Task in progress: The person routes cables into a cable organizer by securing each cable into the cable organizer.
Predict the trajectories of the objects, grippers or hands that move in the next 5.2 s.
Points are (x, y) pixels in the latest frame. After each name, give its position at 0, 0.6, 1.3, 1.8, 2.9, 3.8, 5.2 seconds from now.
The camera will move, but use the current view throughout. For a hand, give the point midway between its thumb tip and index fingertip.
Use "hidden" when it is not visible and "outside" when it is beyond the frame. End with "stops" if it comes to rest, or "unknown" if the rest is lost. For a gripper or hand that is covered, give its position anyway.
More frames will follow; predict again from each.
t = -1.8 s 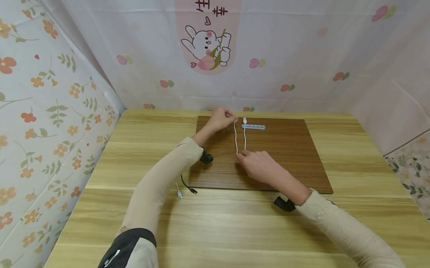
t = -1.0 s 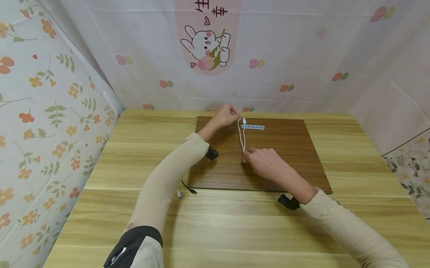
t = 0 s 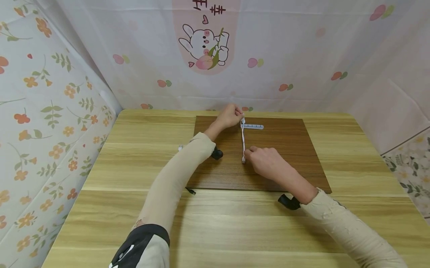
left hand: (246, 115) (248, 115) (252, 115) (252, 116) (251, 119) (252, 121) (247, 117)
right hand: (251, 159) (251, 159) (253, 158) (257, 158) (260, 157) (258, 160) (254, 158)

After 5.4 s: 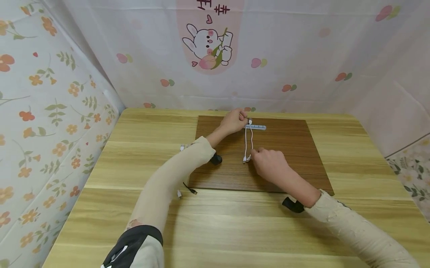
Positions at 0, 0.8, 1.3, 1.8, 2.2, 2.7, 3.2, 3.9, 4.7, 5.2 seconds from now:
left hand: (249, 118) (243, 124) (235, 125) (228, 126) (223, 125) (217, 125) (212, 128) (200, 131) (186, 135) (182, 140)
right hand: (256, 158) (247, 159) (239, 160) (235, 162) (232, 163) (228, 164) (224, 167) (216, 171) (205, 177) (196, 185)

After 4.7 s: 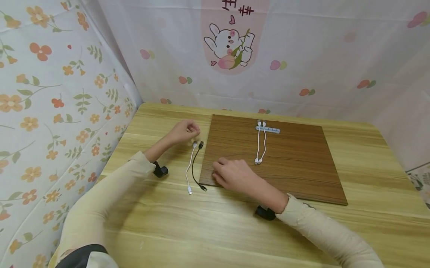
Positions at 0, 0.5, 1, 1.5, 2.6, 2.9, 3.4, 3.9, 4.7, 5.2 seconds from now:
left hand: (200, 132) (196, 137) (195, 140) (197, 142) stops
right hand: (218, 175) (209, 182) (198, 189) (192, 193) (190, 195) (190, 193) (191, 191) stops

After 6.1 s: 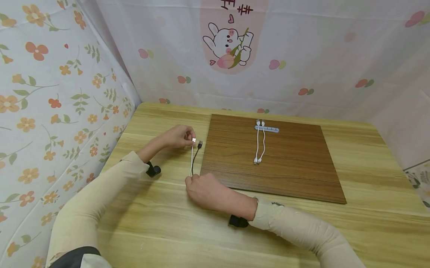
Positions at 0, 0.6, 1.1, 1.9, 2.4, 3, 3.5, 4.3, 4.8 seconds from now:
white USB cable: (192, 160) (194, 158) (196, 156) (200, 153) (203, 151) (208, 151) (212, 152) (216, 152) (219, 150)
left hand: (196, 143) (197, 140) (199, 137) (202, 135) (206, 132) (212, 131) (217, 131) (220, 131) (223, 129)
right hand: (196, 188) (199, 185) (202, 183) (205, 183) (209, 178) (215, 176) (220, 177) (226, 173) (230, 172)

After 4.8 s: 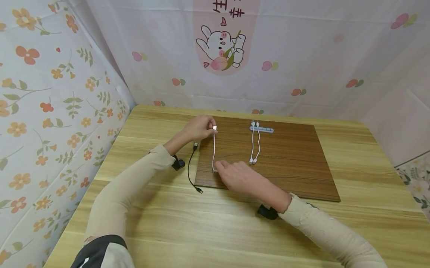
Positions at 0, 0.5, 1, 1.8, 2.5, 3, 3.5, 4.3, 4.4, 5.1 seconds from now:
white USB cable: (214, 151) (220, 149) (227, 148) (232, 146) (237, 144) (241, 143) (247, 142) (254, 141) (254, 141) (260, 140)
left hand: (218, 130) (225, 128) (231, 127) (237, 125) (242, 124) (246, 123) (253, 122) (259, 121) (260, 121) (265, 120)
right hand: (225, 173) (231, 170) (236, 169) (240, 169) (243, 167) (247, 164) (253, 161) (261, 158) (261, 158) (268, 157)

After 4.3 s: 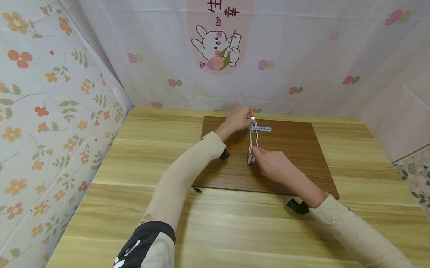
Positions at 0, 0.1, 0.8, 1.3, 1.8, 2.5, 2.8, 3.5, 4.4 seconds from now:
white USB cable: (251, 140) (252, 140) (258, 139) stops
right hand: (258, 157) (259, 157) (266, 156) (270, 156) (272, 156) (269, 158) (268, 159) (268, 159) (265, 164)

